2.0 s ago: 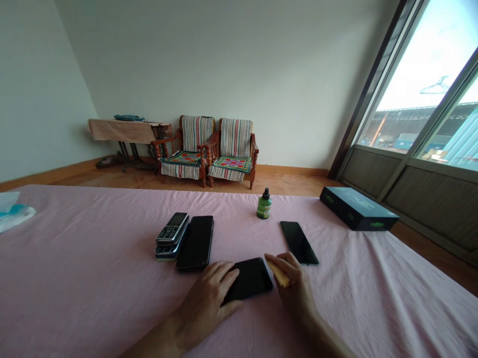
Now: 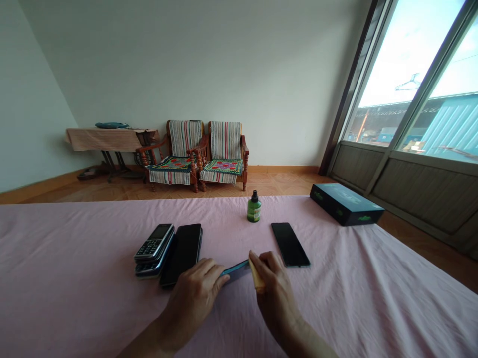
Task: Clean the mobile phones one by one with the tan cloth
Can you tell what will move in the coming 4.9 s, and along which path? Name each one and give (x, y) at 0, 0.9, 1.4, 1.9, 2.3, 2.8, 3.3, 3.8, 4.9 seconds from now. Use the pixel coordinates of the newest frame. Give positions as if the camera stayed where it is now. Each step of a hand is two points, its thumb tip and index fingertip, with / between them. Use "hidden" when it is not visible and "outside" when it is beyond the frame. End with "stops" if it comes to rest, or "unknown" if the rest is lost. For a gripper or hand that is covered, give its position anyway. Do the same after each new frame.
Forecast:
blue gradient smartphone: (231, 272) (226, 271) (229, 273) (228, 272) (221, 276) (222, 277) (229, 273) (231, 280) (238, 276)
tan cloth: (257, 277) (261, 269) (264, 267) (261, 273) (231, 295) (234, 297) (264, 265) (273, 264) hidden
left hand: (226, 275)/(227, 281) (219, 274)/(221, 276) (222, 275)/(224, 275) (221, 276)/(223, 274) (222, 278)/(219, 286) (223, 279)/(220, 287) (221, 276)/(221, 282) (223, 270)/(224, 273) (233, 304)/(245, 294)
right hand: (263, 276)/(245, 255) (257, 263)/(252, 278) (261, 266)/(255, 279) (267, 272)/(250, 251) (244, 290)/(222, 266) (246, 291)/(224, 267) (256, 261)/(258, 277) (261, 258)/(259, 261) unknown

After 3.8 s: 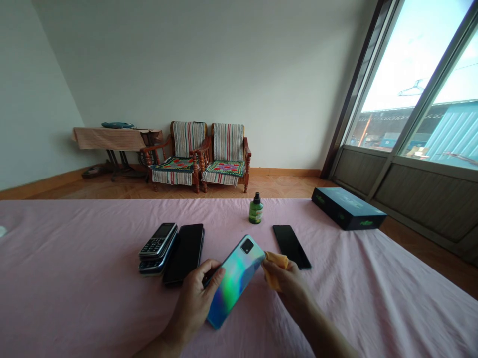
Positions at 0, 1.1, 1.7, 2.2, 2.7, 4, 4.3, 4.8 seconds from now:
tan cloth: (276, 266) hidden (260, 250) (251, 275) (247, 289) (259, 274) (265, 258) (247, 310)
left hand: (226, 269)/(226, 272) (236, 303)/(247, 294) (231, 303)/(244, 285) (230, 302)/(242, 281) (232, 302)/(241, 286) (227, 308)/(242, 299) (228, 307)/(241, 302) (225, 311)/(240, 299)

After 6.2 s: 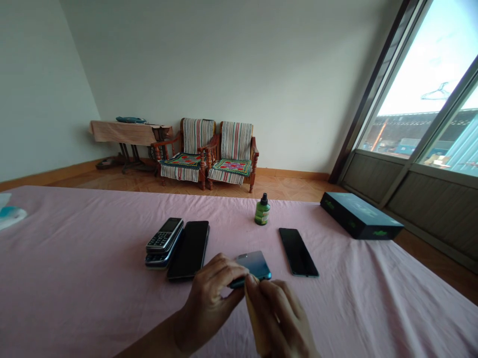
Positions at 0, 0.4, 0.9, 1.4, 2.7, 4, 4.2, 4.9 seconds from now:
tan cloth: (255, 320) (255, 318) (257, 317) (260, 318) (271, 321) (259, 321) (261, 322) (269, 323)
right hand: (264, 308)/(253, 280) (259, 306)/(248, 280) (268, 305)/(252, 286) (267, 309)/(251, 287) (264, 309)/(254, 296) (267, 312)/(252, 286) (273, 315)/(257, 283) (261, 309)/(252, 290)

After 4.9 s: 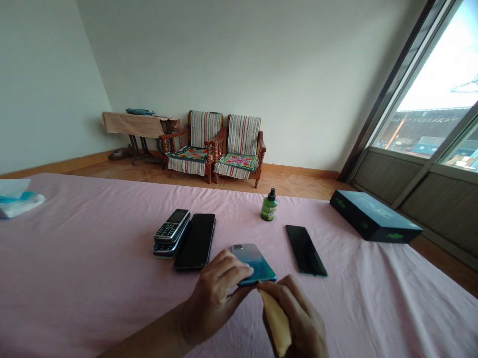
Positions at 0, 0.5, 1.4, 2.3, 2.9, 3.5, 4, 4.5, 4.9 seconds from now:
tan cloth: (276, 321) (273, 322) (289, 311) (305, 303) (290, 307) (285, 315) (284, 315) (277, 319) (280, 317)
right hand: (269, 306)/(260, 286) (275, 314)/(263, 284) (281, 297)/(268, 283) (283, 281)/(273, 280) (274, 292)/(274, 286) (268, 299)/(261, 292) (269, 300)/(263, 295) (272, 304)/(262, 291) (272, 301)/(267, 294)

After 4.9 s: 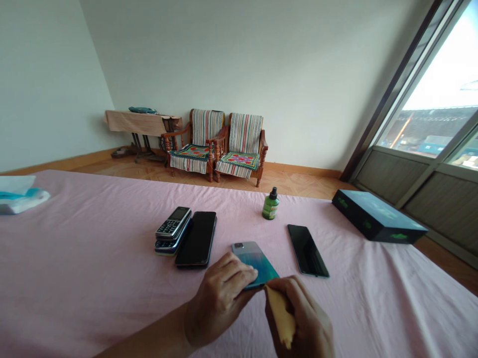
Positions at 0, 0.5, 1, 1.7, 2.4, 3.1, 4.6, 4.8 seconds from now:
blue gradient smartphone: (254, 265) (255, 264) (255, 265) (255, 266) (253, 264) (247, 283) (242, 283) (242, 285)
tan cloth: (281, 315) (278, 316) (274, 319) (271, 322) (291, 300) (270, 294) (249, 273) (246, 252)
left hand: (261, 287)/(263, 279) (261, 287)/(263, 280) (260, 289)/(264, 280) (261, 290)/(264, 283) (255, 287)/(262, 281) (252, 331)/(255, 320) (234, 331)/(235, 333) (235, 332)/(234, 332)
right hand: (273, 299)/(267, 292) (273, 300)/(267, 294) (272, 310)/(260, 293) (272, 308)/(261, 295) (284, 287)/(279, 279) (265, 287)/(252, 278) (250, 272)/(239, 275) (251, 251)/(238, 251)

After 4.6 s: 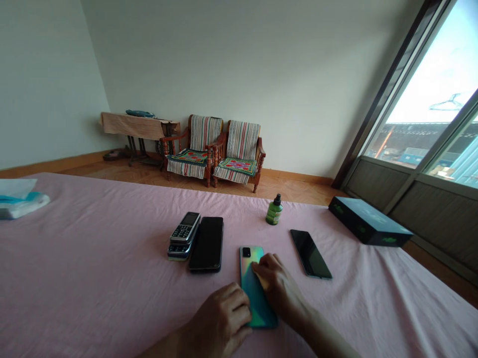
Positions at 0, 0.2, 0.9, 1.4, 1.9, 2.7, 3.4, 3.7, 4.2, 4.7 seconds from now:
tan cloth: (260, 275) (256, 256) (253, 261) (253, 255) (250, 252) (244, 257) (250, 268) (255, 258) (255, 262) (250, 260)
right hand: (262, 275)/(251, 278) (260, 255)/(247, 255) (258, 262)/(249, 258) (257, 256)/(245, 251) (254, 251)/(242, 252) (245, 254)/(237, 260) (252, 266)/(240, 265) (261, 259)/(247, 253) (260, 261)/(246, 253) (255, 259)/(242, 261)

